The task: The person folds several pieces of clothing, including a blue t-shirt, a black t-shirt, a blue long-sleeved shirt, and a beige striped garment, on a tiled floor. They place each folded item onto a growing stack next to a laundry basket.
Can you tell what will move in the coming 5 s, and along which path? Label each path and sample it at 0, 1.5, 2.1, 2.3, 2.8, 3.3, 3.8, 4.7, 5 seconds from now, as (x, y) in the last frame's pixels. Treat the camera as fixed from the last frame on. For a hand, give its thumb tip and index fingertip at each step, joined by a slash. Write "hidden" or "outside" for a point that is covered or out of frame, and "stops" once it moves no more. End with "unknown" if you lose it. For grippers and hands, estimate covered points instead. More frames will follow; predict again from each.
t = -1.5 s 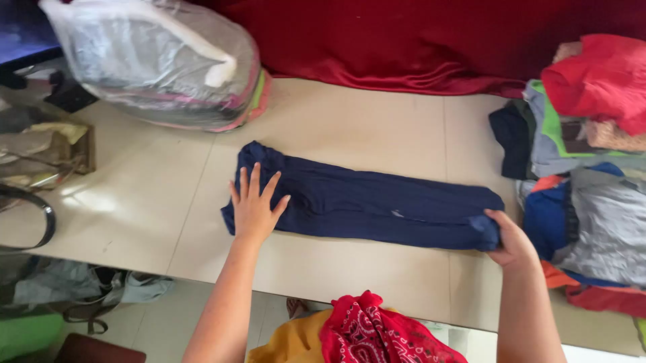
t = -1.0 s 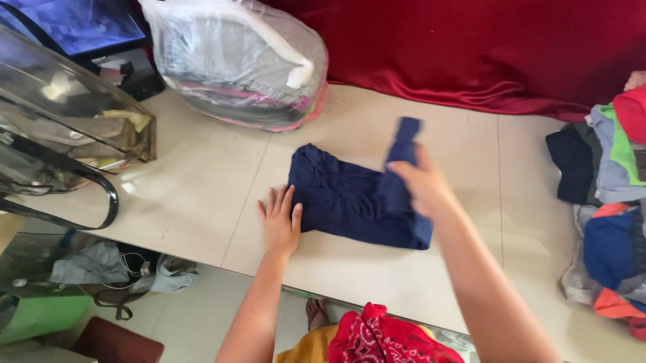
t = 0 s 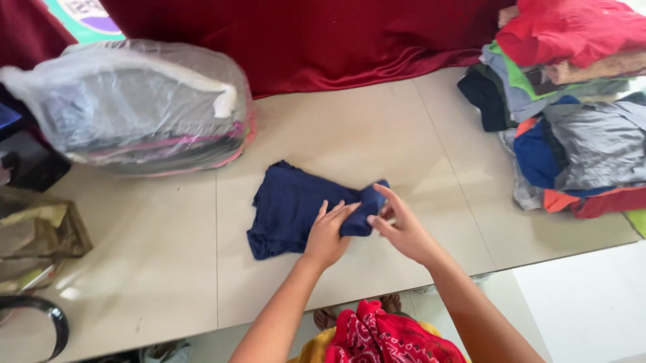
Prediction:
navy blue t-shirt: (306, 208) (575, 184) outside (645, 150) outside outside (643, 147) outside outside
left hand: (350, 232)/(362, 205) (454, 158)/(480, 172) (554, 162)/(564, 165) (569, 146)/(569, 148) (571, 143)/(559, 133) (564, 146)/(537, 130) (560, 141)/(529, 114) (585, 211)/(597, 158) (567, 234)/(597, 168)
right hand: (370, 221)/(376, 186) (640, 171)/(617, 172) outside outside outside outside outside (618, 192)/outside (573, 229)/(629, 197)

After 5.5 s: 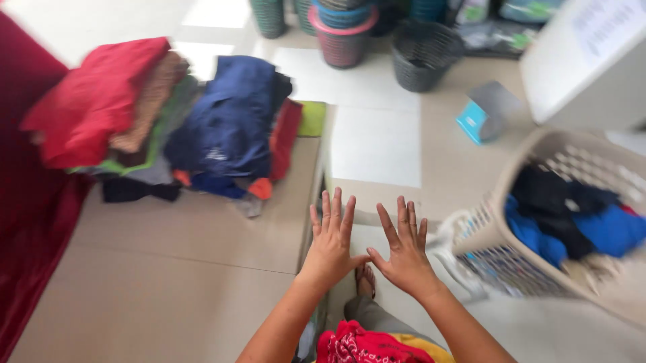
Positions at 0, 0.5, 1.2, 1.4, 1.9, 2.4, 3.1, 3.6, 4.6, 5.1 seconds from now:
black t-shirt with white lettering: (560, 205) (560, 205) (560, 205) (543, 202) (602, 250) (590, 227) (381, 329) outside outside outside
left hand: (367, 260)/(352, 197) (455, 261)/(471, 205) (490, 251)/(489, 239) (492, 253)/(494, 242) (466, 215)/(464, 204) (438, 208)/(428, 200) (198, 351)/(195, 339) outside outside outside
right hand: (370, 251)/(379, 206) (493, 258)/(520, 225) (501, 233)/(518, 213) (496, 241)/(499, 226) (539, 233)/(528, 237) (539, 231)/(521, 240) (430, 209)/(415, 223) (271, 274)/(253, 271) (216, 268)/(215, 270) (180, 214)/(156, 216)

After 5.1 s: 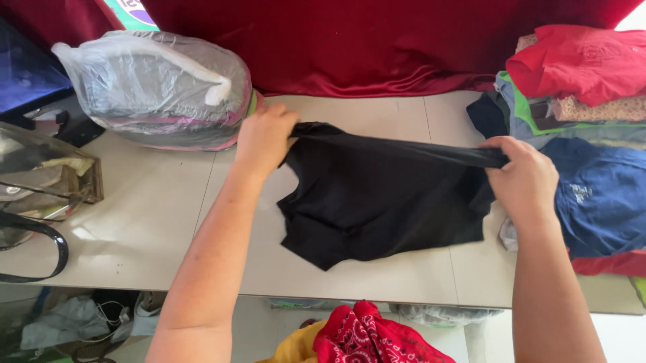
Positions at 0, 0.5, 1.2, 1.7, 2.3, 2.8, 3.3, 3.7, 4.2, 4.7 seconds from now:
black t-shirt with white lettering: (384, 197) (386, 161) (371, 196) (368, 238) (352, 173) (364, 158) (351, 170) (355, 179) (348, 190) (346, 172)
left hand: (292, 136)/(292, 125) (290, 139)/(282, 120) (264, 213)/(288, 203) (259, 271)/(268, 273) (284, 156)/(264, 140) (320, 219)/(301, 182) (306, 230)/(306, 209) (300, 245)/(306, 229) (274, 258)/(275, 255) (269, 203)/(275, 201)
right hand: (493, 165)/(486, 148) (525, 143)/(521, 121) (478, 212)/(460, 201) (485, 257)/(470, 247) (413, 165)/(438, 140) (435, 193)/(444, 181) (417, 221)/(416, 212) (422, 250)/(420, 235) (422, 251)/(419, 250) (428, 213)/(420, 209)

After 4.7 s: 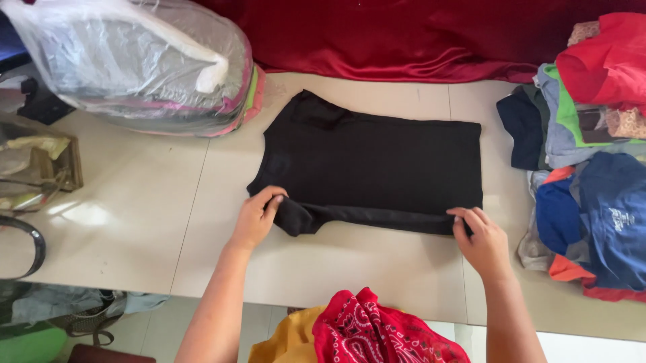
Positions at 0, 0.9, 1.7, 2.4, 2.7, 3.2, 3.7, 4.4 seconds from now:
black t-shirt with white lettering: (368, 169) (367, 176) (367, 177) (368, 172) (367, 175) (368, 176) (375, 189) (369, 203)
left hand: (280, 199)/(288, 197) (294, 212)/(298, 176) (285, 190)/(290, 174) (329, 186)/(321, 165) (323, 162)/(312, 138) (310, 123)/(308, 118) (306, 175)/(311, 171) (322, 205)/(303, 174)
right hand: (457, 220)/(449, 216) (434, 200)/(437, 178) (442, 194)/(440, 172) (444, 179)/(448, 158) (444, 143)/(447, 123) (445, 135)/(445, 125) (472, 190)/(464, 178) (445, 200)/(449, 182)

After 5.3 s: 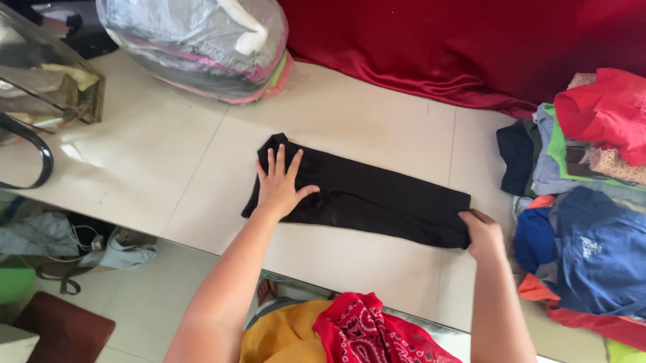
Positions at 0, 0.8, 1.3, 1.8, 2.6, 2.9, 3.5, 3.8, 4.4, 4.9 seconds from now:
black t-shirt with white lettering: (358, 197) (301, 181) (305, 178) (334, 202) (453, 238) (521, 227) outside outside outside outside
left hand: (319, 188)/(299, 151) (266, 175)/(270, 159) (312, 242)/(327, 188) (340, 200)/(342, 210) (395, 185)/(397, 184) (431, 188)/(446, 209) (583, 212)/(602, 232) (603, 218)/(614, 223) (564, 246)/(566, 205) (507, 279)/(550, 225)
right hand: (460, 212)/(472, 209) (317, 180)/(340, 158) (345, 215)/(373, 196) (342, 229)/(366, 193) (486, 229)/(476, 224) (590, 224)/(571, 215) outside outside (604, 250)/(634, 227) (538, 275)/(578, 250)

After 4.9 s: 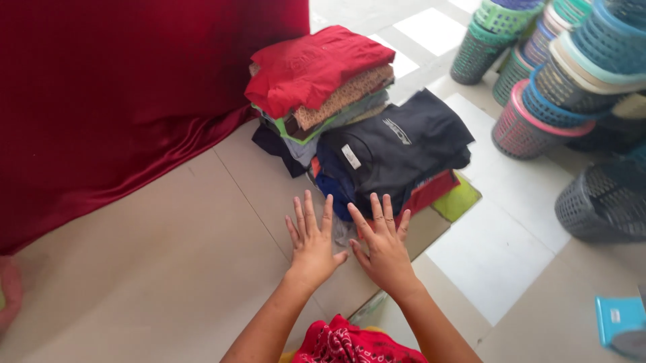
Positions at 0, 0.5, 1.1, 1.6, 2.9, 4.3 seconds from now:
left hand: (344, 256)/(328, 197) (356, 317)/(361, 252) outside outside outside outside
right hand: (351, 242)/(350, 207) (378, 330)/(396, 291) outside outside outside (372, 256)/(374, 227)

